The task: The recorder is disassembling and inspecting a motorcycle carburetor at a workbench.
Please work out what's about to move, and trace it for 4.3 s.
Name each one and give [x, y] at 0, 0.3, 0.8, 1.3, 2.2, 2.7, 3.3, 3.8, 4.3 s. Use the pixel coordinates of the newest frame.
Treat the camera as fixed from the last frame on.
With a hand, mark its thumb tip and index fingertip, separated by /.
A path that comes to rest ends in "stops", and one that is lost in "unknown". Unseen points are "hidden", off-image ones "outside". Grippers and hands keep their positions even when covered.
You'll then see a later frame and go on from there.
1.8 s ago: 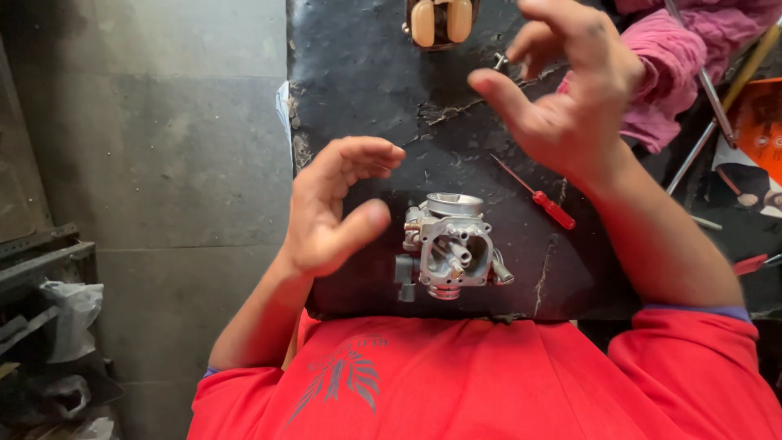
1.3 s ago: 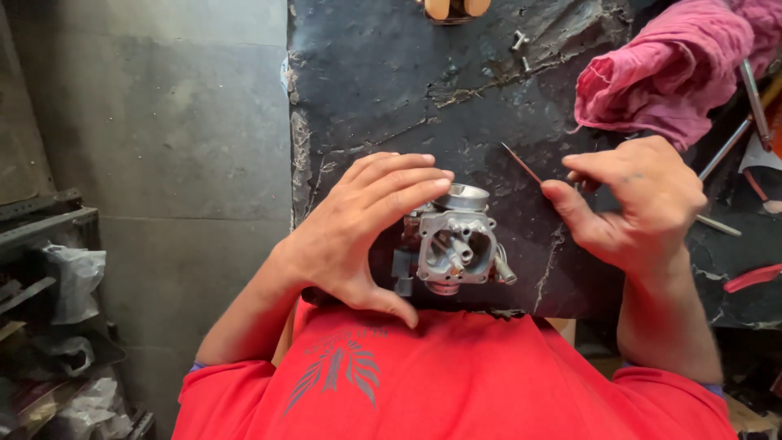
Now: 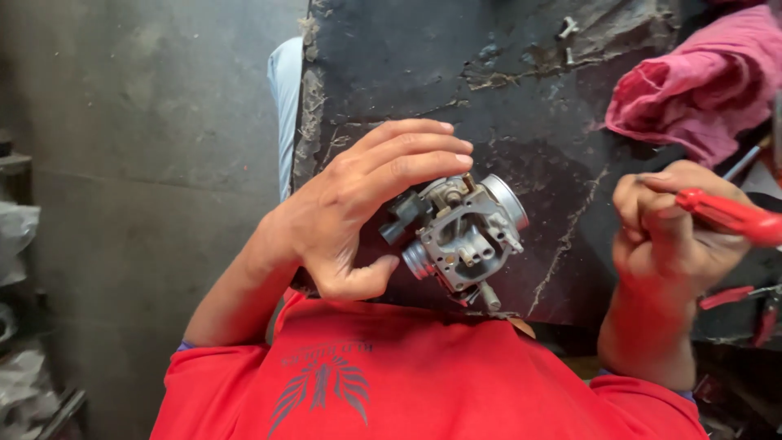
silver carburetor body: [462, 240] [455, 232] [452, 237] [451, 236] [467, 229] [474, 223] [476, 226] stops
small red-handled screwdriver: [703, 204] [708, 252] [574, 282] [523, 294] hidden hidden [655, 305] [643, 327] [610, 310]
left hand: [377, 257]/[455, 165] [395, 273]/[457, 164] [397, 273]/[446, 158] [396, 272]/[445, 157] [418, 275]/[456, 156] [437, 275]/[467, 162] [445, 271]/[463, 163] [444, 270]/[463, 170] [447, 278]/[463, 179]
right hand: [671, 208]/[656, 191] [626, 250]/[640, 228] [506, 264]/[519, 247] [471, 279]/[479, 252] [719, 278]/[725, 261] unknown

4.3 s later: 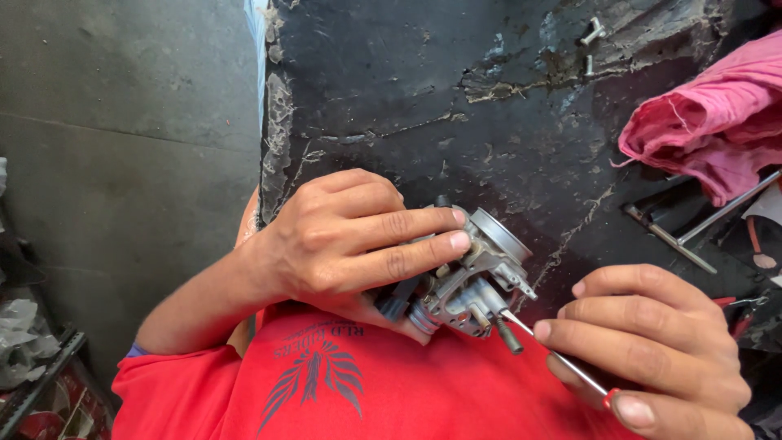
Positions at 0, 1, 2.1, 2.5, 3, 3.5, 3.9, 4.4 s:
silver carburetor body: [469, 281] [456, 314] [458, 284] [457, 301] [457, 348] [442, 340] [437, 333] [439, 326]
small red-handled screwdriver: [605, 394] [683, 297] [664, 300] [684, 433] outside [636, 434] [621, 406] outside
left hand: [432, 335]/[461, 237] [420, 346]/[466, 258] [416, 333]/[450, 204] [360, 323]/[452, 244] [447, 383]/[426, 318] [450, 366]/[407, 314] [457, 398]/[405, 312] [463, 391]/[404, 303]
right hand: [549, 360]/[615, 374] [648, 328]/[673, 260] [710, 342]/[694, 305] outside outside outside outside/[691, 410] outside

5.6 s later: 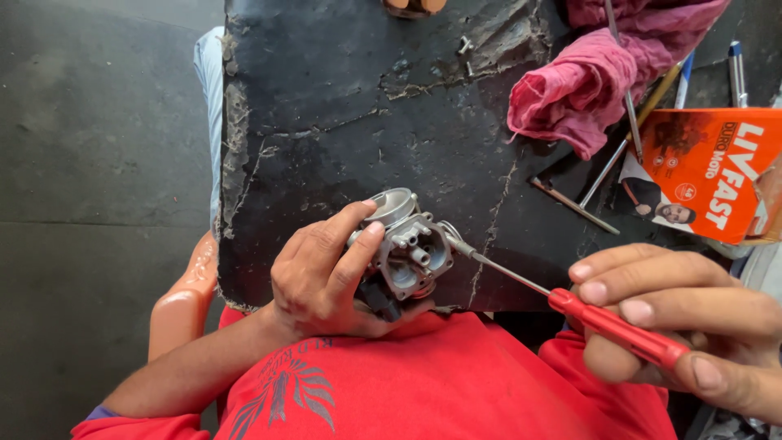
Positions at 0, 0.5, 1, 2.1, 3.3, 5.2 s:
small red-handled screwdriver: [562, 301] [560, 299] [564, 300] [569, 304] [569, 303] [627, 414]
left hand: [441, 308]/[374, 222] [433, 292]/[378, 221] stops
right hand: [646, 380]/[673, 316] [597, 373]/[648, 345] [586, 347]/[634, 314] [620, 381]/[694, 361] [640, 389]/[680, 357] [595, 403]/[675, 416]

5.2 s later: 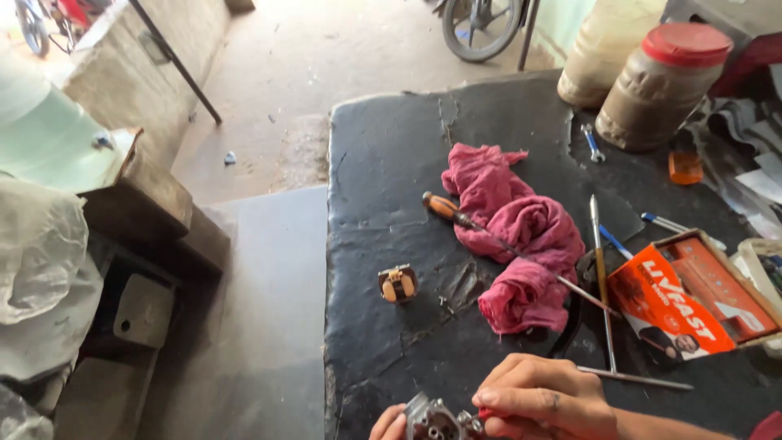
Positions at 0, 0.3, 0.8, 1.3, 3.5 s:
right hand: [485, 422]/[487, 399] [481, 424]/[489, 397] [489, 424]/[493, 392] [501, 430]/[503, 404] [491, 409]/[499, 387]

